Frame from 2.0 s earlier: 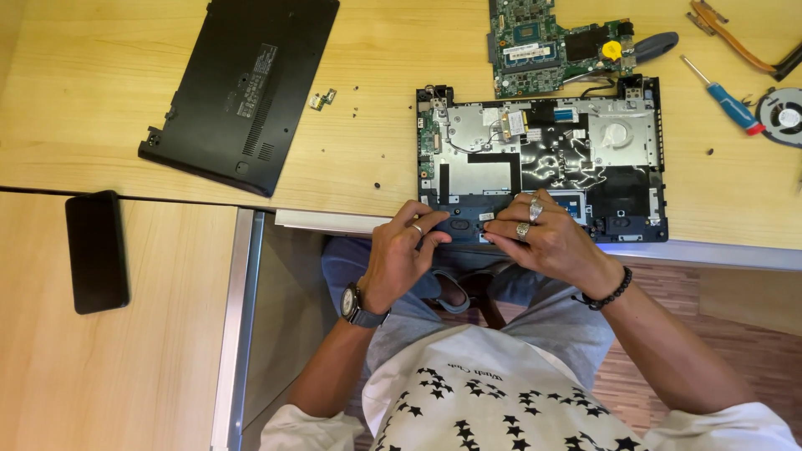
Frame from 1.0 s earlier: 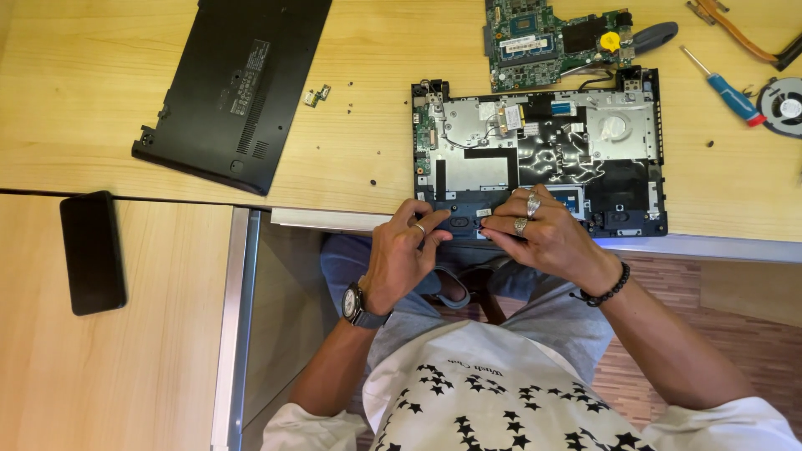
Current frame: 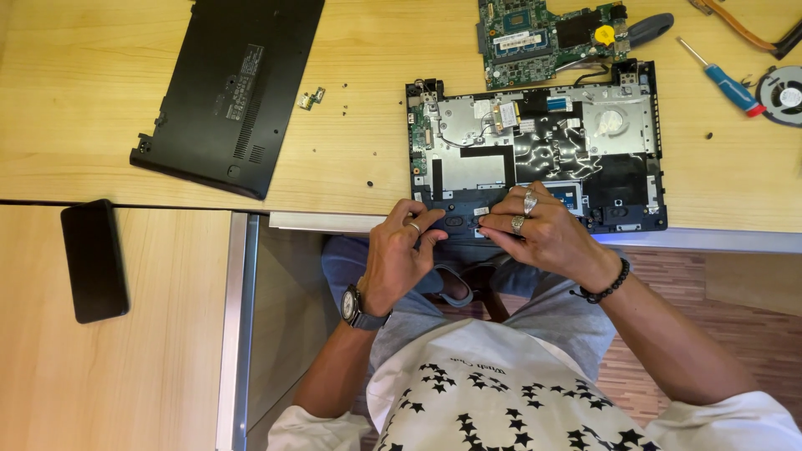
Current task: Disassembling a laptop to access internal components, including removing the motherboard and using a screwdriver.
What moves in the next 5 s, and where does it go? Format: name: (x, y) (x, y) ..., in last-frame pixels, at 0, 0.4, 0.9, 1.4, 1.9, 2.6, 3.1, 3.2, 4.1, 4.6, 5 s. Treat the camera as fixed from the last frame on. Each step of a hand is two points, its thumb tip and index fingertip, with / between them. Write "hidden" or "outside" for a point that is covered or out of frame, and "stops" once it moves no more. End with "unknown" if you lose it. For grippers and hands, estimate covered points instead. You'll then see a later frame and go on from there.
left hand: (444, 230)/(443, 216) (446, 228)/(443, 214) (445, 228)/(443, 214) (448, 231)/(447, 215) (442, 226)/(441, 213) (448, 228)/(450, 213) (447, 225)/(452, 212) (445, 224)/(452, 212) (449, 226)/(456, 211) (449, 230)/(461, 219) (448, 230)/(462, 218)

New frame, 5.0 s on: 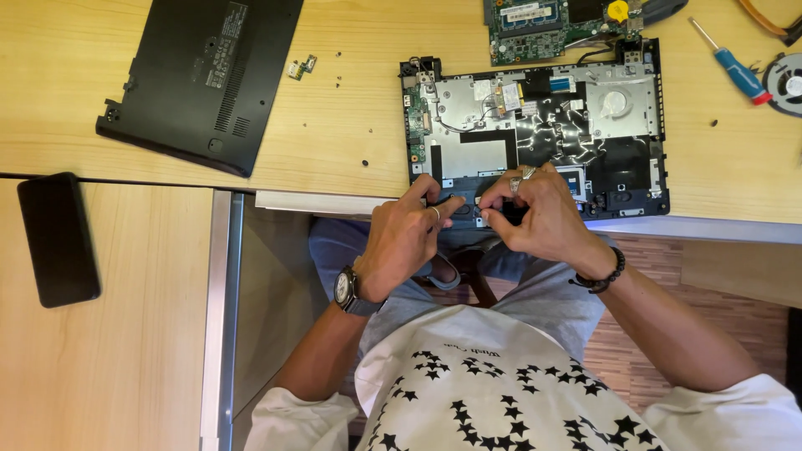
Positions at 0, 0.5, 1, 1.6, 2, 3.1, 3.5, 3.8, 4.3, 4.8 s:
black-handled screwdriver: hidden hidden hidden hidden hidden (294, 243) (201, 280) (171, 296) (150, 293) (202, 292)
black laptop speaker module: (465, 209) (465, 215) (467, 213) (458, 215) (452, 219) (441, 200) (432, 207) stops
left hand: (447, 215)/(461, 202) (452, 218)/(466, 202) (454, 220)/(460, 202) (446, 228)/(444, 206) (442, 224)/(445, 207) (310, 203)/(311, 189) (114, 282)/(147, 278) (85, 305)/(118, 300) (54, 307)/(79, 309) (113, 300)/(160, 287)
right hand: (486, 216)/(483, 212) (484, 218)/(486, 210) (486, 224)/(483, 209) (471, 220)/(469, 211) (460, 229)/(459, 215) (454, 201)/(454, 199) (424, 165)/(414, 157) (360, 153)/(361, 161) (347, 167)/(350, 172) (414, 191)/(414, 193)

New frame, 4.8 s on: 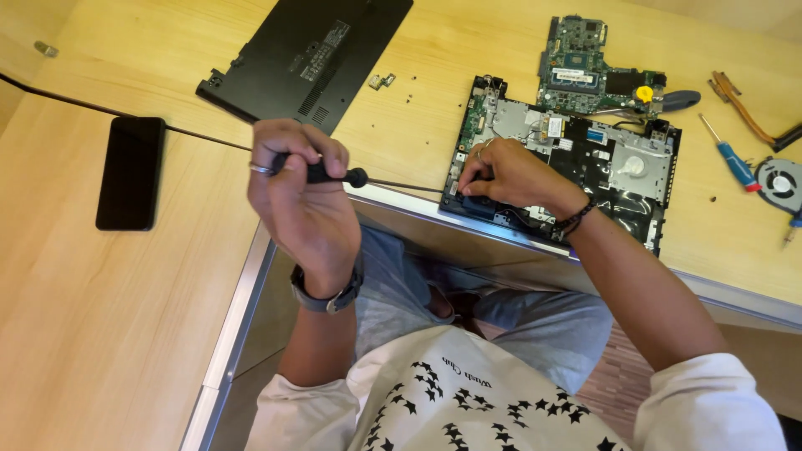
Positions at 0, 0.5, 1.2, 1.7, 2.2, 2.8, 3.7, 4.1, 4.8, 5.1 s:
black-handled screwdriver: (346, 177) (389, 174) (459, 146) (472, 122) (480, 122) (478, 129) (467, 134) (508, 130) (503, 129) (507, 138)
left hand: (296, 156)/(312, 168) (351, 150)/(358, 164) (459, 109)/(465, 129) (492, 105)/(495, 126) (500, 108)/(504, 125) (494, 103)/(497, 125) (478, 110)/(484, 134) (533, 125)/(536, 136) (500, 179)/(498, 160) (484, 174)/(501, 164)
right hand: (462, 193)/(462, 194) (456, 193)/(454, 186) (470, 194)/(466, 184) (465, 191)/(460, 187) (461, 195)/(456, 194) (469, 197)/(463, 198) (469, 199)/(457, 195) (547, 130)/(563, 48) (489, 106)/(545, 77) (489, 120)/(546, 101)

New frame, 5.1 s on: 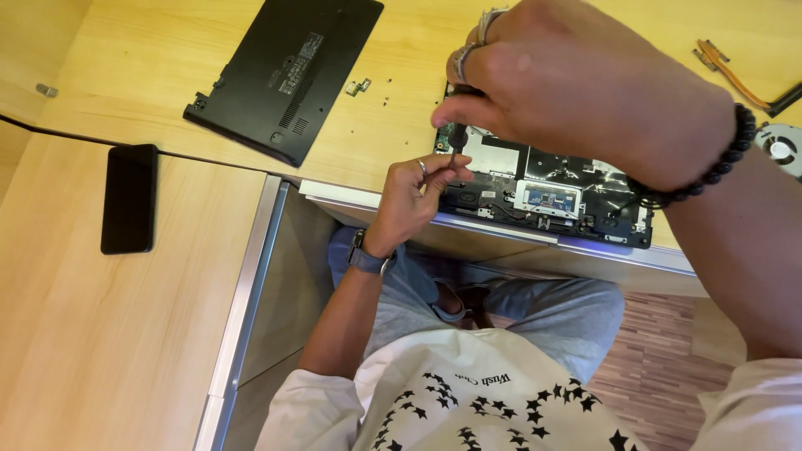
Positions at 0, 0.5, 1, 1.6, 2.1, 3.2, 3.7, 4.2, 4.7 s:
black-handled screwdriver: (457, 133) (452, 132) (444, 134) (456, 123) (465, 144) (461, 157) (468, 152) (455, 150) hidden
left hand: (452, 169)/(468, 158) (441, 181)/(457, 181) (434, 181)/(449, 187) (448, 188)/(450, 182) (433, 193)/(444, 188) (464, 206)/(455, 192) (463, 206)/(456, 192) (433, 201)/(438, 188) (445, 168)/(458, 171)
right hand: (437, 116)/(492, 92) (428, 127)/(487, 87) (456, 125)/(453, 105) (435, 109)/(530, 75) (472, 149)/(480, 128) (494, 132)/(470, 149) (512, 126)/(504, 137) (472, 120)/(478, 138) (457, 151)/(478, 119)

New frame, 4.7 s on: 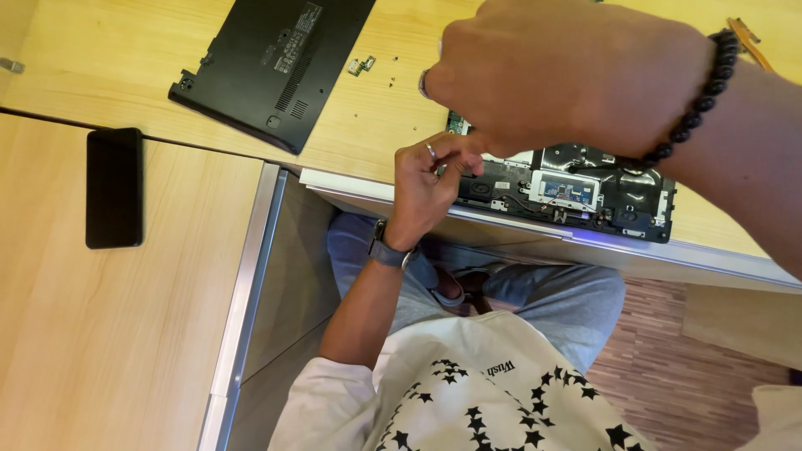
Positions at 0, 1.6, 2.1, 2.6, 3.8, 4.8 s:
black-handled screwdriver: hidden (492, 109) (719, 210) outside (788, 196) (696, 201)
left hand: (459, 159)/(476, 163) (463, 165)/(476, 142) (474, 207)/(480, 192) (533, 205)/(541, 181) (542, 204)/(544, 185) (639, 230)/(646, 223)
right hand: (478, 142)/(502, 107) (561, 66)/(516, 55) unknown

